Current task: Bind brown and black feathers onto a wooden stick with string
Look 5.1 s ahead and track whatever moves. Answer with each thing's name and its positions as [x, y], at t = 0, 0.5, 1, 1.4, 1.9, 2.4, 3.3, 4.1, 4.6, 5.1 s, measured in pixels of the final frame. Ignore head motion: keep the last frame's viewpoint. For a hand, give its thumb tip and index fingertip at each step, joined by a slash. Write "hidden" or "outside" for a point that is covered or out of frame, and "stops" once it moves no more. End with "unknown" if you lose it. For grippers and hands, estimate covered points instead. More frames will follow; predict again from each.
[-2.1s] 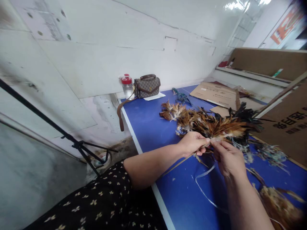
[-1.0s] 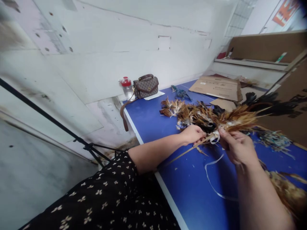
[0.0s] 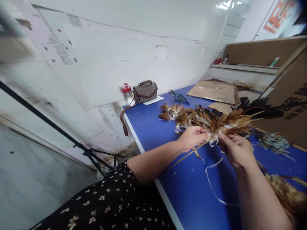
wooden stick with brown and black feathers: [230, 125] [226, 126] [223, 125] [219, 124] [217, 120] [214, 122] [211, 124] [214, 122] stops
white string: [207, 175] [205, 174] [203, 173] [200, 173] [198, 172] [199, 172] [199, 174] [202, 170] stops
left hand: [219, 135]/[207, 136] [220, 138]/[210, 139] [213, 137]/[207, 138] [209, 135]/[203, 134] [209, 128]/[200, 130] [205, 132]/[199, 132] [202, 140]/[201, 141] [205, 138]/[202, 138] [202, 138]/[198, 143] [206, 134]/[200, 140]
right hand: [213, 135]/[221, 139] [212, 135]/[220, 142] [209, 134]/[215, 142] [207, 132]/[212, 139] [204, 133]/[212, 139] [203, 133]/[211, 142] [198, 134]/[207, 142] [202, 133]/[208, 141] [200, 134]/[211, 143] [204, 134]/[210, 142]

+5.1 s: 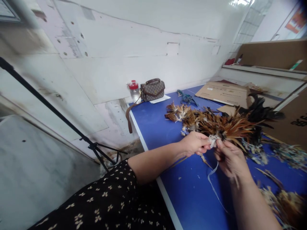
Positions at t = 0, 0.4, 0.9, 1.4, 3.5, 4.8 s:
wooden stick with brown and black feathers: [229, 130] [230, 128] [231, 127] [229, 127] [240, 131] [235, 129]
left hand: [217, 140]/[209, 146] [218, 140]/[210, 144] [217, 143]/[214, 143] [216, 140]/[210, 140] [227, 145]/[213, 144] [221, 134]/[223, 131]

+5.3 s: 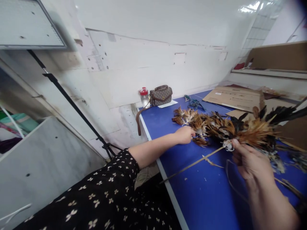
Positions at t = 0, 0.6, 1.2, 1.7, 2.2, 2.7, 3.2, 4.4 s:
wooden stick with brown and black feathers: [248, 135] [241, 133] [240, 134] [238, 131] [240, 130] [238, 131] [242, 127] [240, 129]
left hand: [191, 137]/[195, 139] [226, 143]/[214, 141] [221, 144]/[218, 142] [217, 143]/[215, 145] [209, 146]/[209, 143] [220, 146]/[220, 145] [224, 146]/[217, 145] [223, 146]/[218, 148]
right hand: [229, 140]/[238, 150] [224, 139]/[232, 150] [222, 137]/[227, 149] [219, 136]/[221, 143] [221, 139]/[223, 142] [218, 138]/[221, 142] [226, 141]/[227, 148] [222, 142]/[226, 151]

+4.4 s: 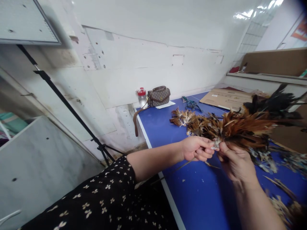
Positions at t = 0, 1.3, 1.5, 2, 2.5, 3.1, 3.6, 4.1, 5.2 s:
wooden stick with brown and black feathers: [236, 131] [234, 129] [233, 129] [236, 127] [234, 131] [234, 129] [241, 126] [245, 131] [240, 134]
left hand: [220, 147]/[215, 150] [215, 146]/[214, 143] [212, 146]/[213, 149] [217, 144]/[209, 146] [213, 147]/[210, 149] [222, 146]/[213, 148] [222, 149]/[212, 149] [214, 152]/[213, 152] [220, 151]/[218, 154]
right hand: [219, 144]/[222, 152] [214, 139]/[215, 142] [212, 139]/[212, 142] [216, 142]/[215, 144] [213, 139]/[215, 142] [215, 138]/[217, 143] [221, 137]/[219, 139] [225, 143]/[228, 152] [222, 146]/[231, 158]

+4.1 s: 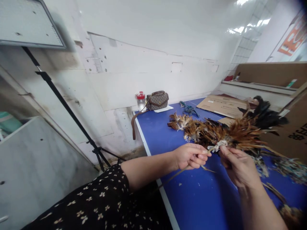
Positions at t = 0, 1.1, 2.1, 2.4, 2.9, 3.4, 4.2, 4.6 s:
wooden stick with brown and black feathers: [237, 135] [233, 138] [232, 136] [224, 134] [217, 131] [222, 132] [219, 130] [231, 137]
left hand: [209, 155]/[209, 155] [215, 155]/[213, 157] [215, 151]/[215, 155] [220, 148]/[209, 147] [212, 142]/[205, 145] [211, 149]/[212, 150] [211, 148]/[211, 149] [219, 152]/[211, 153]
right hand: [219, 147]/[222, 155] [216, 149]/[225, 161] [219, 146]/[224, 157] [211, 144]/[213, 150] [210, 146]/[212, 147] [214, 145]/[215, 147] [213, 145]/[216, 148] [217, 153]/[225, 162]

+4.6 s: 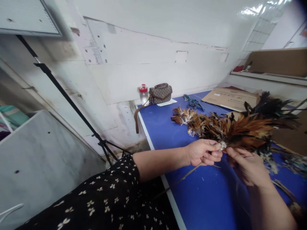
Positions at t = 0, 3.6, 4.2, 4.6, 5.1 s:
wooden stick with brown and black feathers: [241, 133] [233, 135] [221, 136] [214, 130] [187, 117]
white string: [237, 192] hidden [223, 181] [214, 173] [199, 159]
left hand: [227, 148]/[218, 149] [220, 148]/[211, 149] [209, 153]/[204, 154] [204, 146]/[198, 149] [184, 130]/[180, 133]

